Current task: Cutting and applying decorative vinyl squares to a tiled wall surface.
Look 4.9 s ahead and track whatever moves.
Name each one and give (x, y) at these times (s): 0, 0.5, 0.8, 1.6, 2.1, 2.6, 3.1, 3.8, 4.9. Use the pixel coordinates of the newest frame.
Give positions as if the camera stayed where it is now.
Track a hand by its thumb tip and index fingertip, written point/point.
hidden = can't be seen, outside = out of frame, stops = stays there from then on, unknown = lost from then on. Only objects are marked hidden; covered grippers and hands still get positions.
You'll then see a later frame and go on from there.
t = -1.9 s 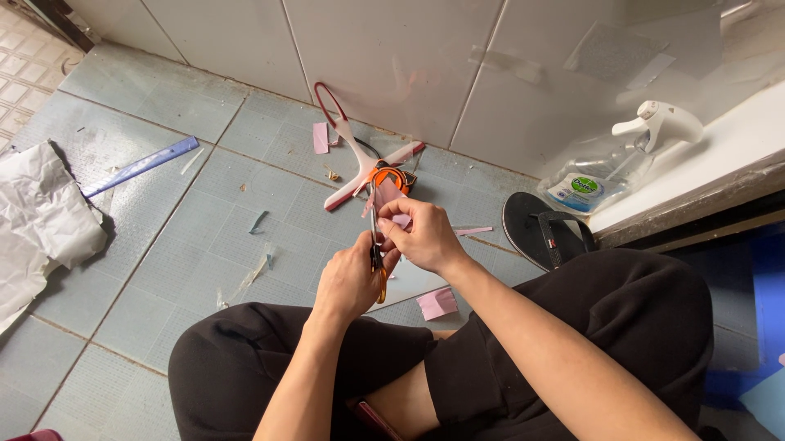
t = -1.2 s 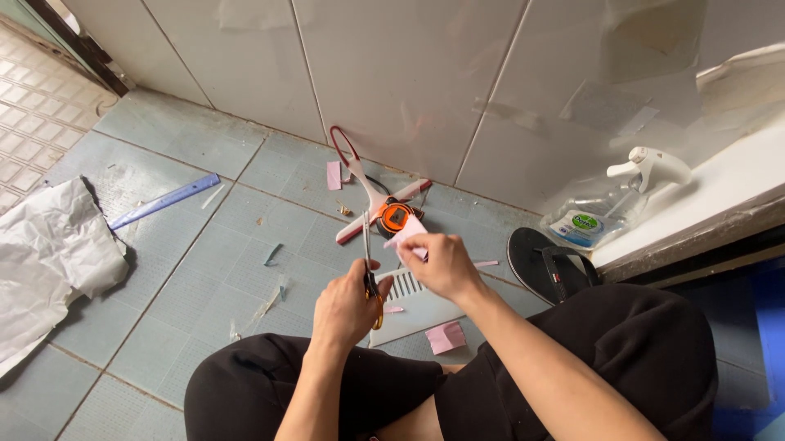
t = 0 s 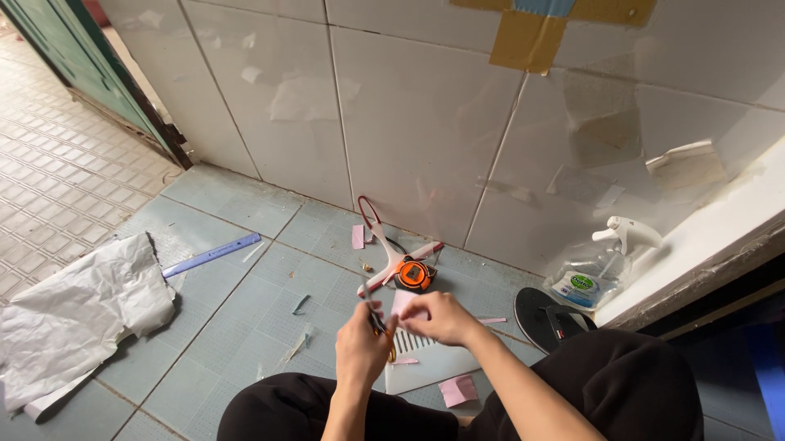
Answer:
orange-handled scissors: (375, 318) (347, 310) (348, 318) (354, 308) (336, 301) (353, 311) (382, 319) (395, 331) (394, 331)
pink vinyl square: (407, 305) (393, 304) (397, 312) (416, 305) (435, 292) (427, 283) stops
left hand: (400, 322)/(380, 311) (387, 307)/(369, 301) (387, 319)/(367, 304) (400, 317)/(378, 301) (366, 313)/(349, 293) (385, 316)/(365, 311) (407, 322)/(395, 308) (424, 355)/(405, 334) (420, 351)/(411, 331)
right hand: (405, 324)/(405, 318) (415, 312)/(404, 319) (419, 329)/(401, 329) (410, 296)/(406, 288) (433, 310)/(420, 275) (420, 296)/(415, 270) (424, 292)/(420, 263) (423, 296)/(418, 269) (424, 300)/(427, 295)

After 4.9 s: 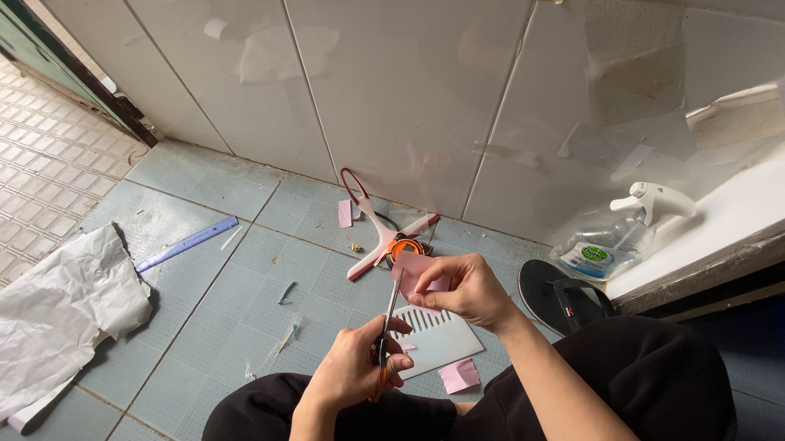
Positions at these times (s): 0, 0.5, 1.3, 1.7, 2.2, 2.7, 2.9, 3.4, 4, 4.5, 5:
orange-handled scissors: (384, 337) (385, 337) (382, 336) (381, 332) (350, 317) (355, 315) (350, 312) (352, 317) (352, 317) (341, 315) (353, 316)
pink vinyl square: (417, 276) (415, 278) (415, 285) (413, 291) (414, 288) (412, 292) (412, 291) (407, 297) (400, 301) (400, 296) (408, 303)
small pink vinyl offcut: hidden hidden (393, 272) (390, 276) (323, 262) (331, 258) (323, 258) (326, 271) (325, 266) (302, 266) (320, 263)
left hand: (415, 360)/(404, 335) (415, 363)/(404, 336) (414, 359)/(403, 332) (410, 350)/(400, 335) (386, 326)/(374, 297) (388, 320)/(381, 304) (385, 321)/(376, 302) (391, 330)/(378, 301) (390, 329)/(378, 314) (382, 322)/(362, 314) (391, 330)/(369, 319)
right hand: (416, 301)/(420, 294) (414, 307)/(414, 298) (412, 314)/(408, 302) (409, 316)/(405, 305) (409, 312)/(407, 300) (404, 319)/(400, 307) (406, 316)/(402, 302) (398, 319)/(396, 310) (407, 284)/(392, 316) (413, 273)/(395, 306) (420, 266)/(395, 292)

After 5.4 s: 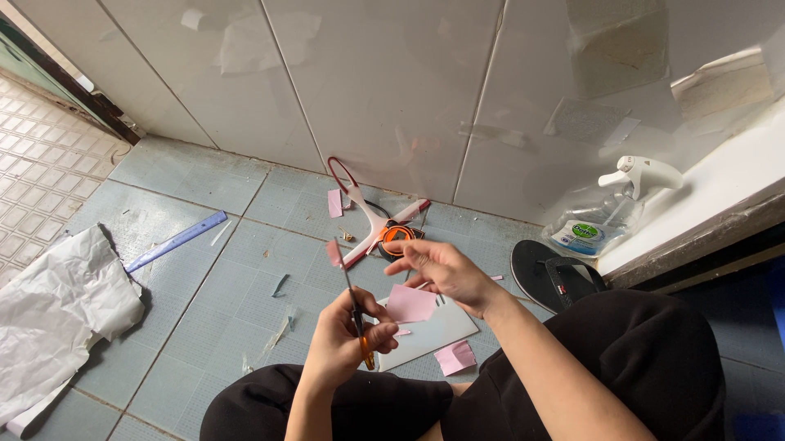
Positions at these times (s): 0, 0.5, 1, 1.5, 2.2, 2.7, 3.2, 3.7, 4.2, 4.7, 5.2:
orange-handled scissors: (356, 309) (390, 316) (387, 314) (393, 314) (394, 317) (394, 318) (394, 315) (395, 315) (398, 313) (399, 307) (399, 306)
pink vinyl square: (411, 304) (432, 321) (426, 319) (418, 326) hidden hidden hidden hidden hidden hidden hidden
small pink vinyl offcut: (334, 252) (385, 257) (383, 256) (399, 263) (400, 267) (401, 268) (403, 267) (404, 269) (408, 266) stops
left hand: (391, 325)/(374, 313) (418, 334)/(411, 316) (417, 330)/(409, 310) (413, 337)/(407, 316) (414, 345)/(396, 325) (412, 342)/(397, 318) (411, 341)/(396, 316) (412, 343)/(395, 317) (415, 341)/(397, 317) stops
right hand: (410, 247)/(387, 249) (389, 296)/(381, 273) (389, 296)/(382, 274) (384, 306)/(387, 287) (388, 312)/(395, 287) (389, 312)/(398, 293) (391, 313)/(407, 300) (392, 313)/(408, 302) (394, 311)/(408, 303) stops

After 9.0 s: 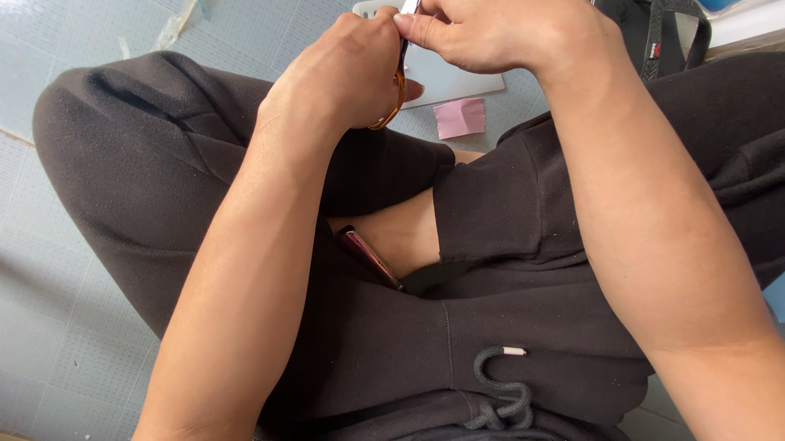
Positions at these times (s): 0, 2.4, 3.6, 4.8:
orange-handled scissors: (402, 37) (391, 71) (390, 44) (391, 48)
left hand: (422, 92)/(383, 51) (398, 78)/(373, 55) (402, 90)/(381, 58) (405, 92)/(372, 66)
right hand: (401, 25)/(437, 47) (390, 12)/(400, 31) (423, 59)/(396, 64) (410, 77)/(400, 75)

